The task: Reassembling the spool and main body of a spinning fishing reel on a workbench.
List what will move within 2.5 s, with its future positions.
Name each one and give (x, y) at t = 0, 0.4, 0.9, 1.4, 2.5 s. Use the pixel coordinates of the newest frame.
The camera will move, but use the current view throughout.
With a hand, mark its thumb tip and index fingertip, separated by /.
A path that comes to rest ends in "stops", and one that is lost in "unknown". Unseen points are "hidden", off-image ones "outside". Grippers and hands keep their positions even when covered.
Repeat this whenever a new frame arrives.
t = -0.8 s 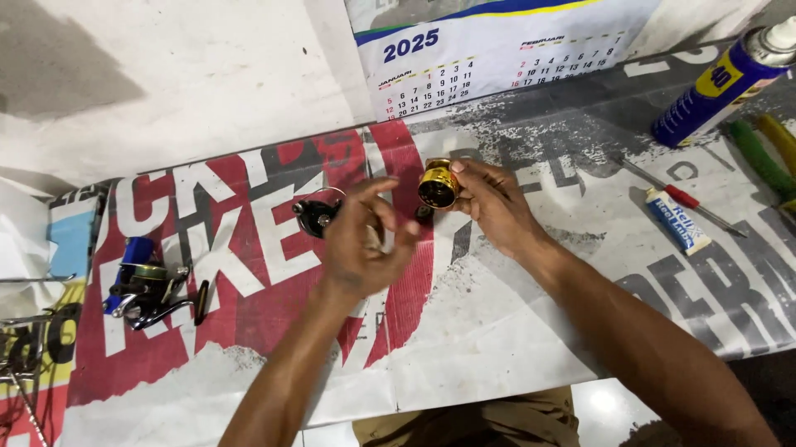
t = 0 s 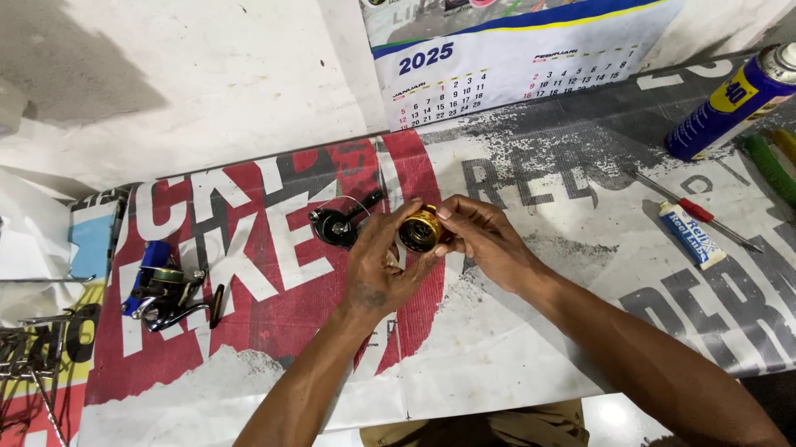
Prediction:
gold fishing reel spool assembly: (420, 230) (404, 237) (396, 252) (395, 251) (374, 249)
left hand: (437, 248)/(416, 201) (390, 241)/(414, 199) (376, 209)/(415, 235) (379, 245)/(421, 217) (400, 256)/(412, 235)
right hand: (437, 211)/(434, 228) (419, 259)/(420, 232) (412, 274)/(412, 256) (415, 272)/(403, 263) (515, 144)/(513, 140)

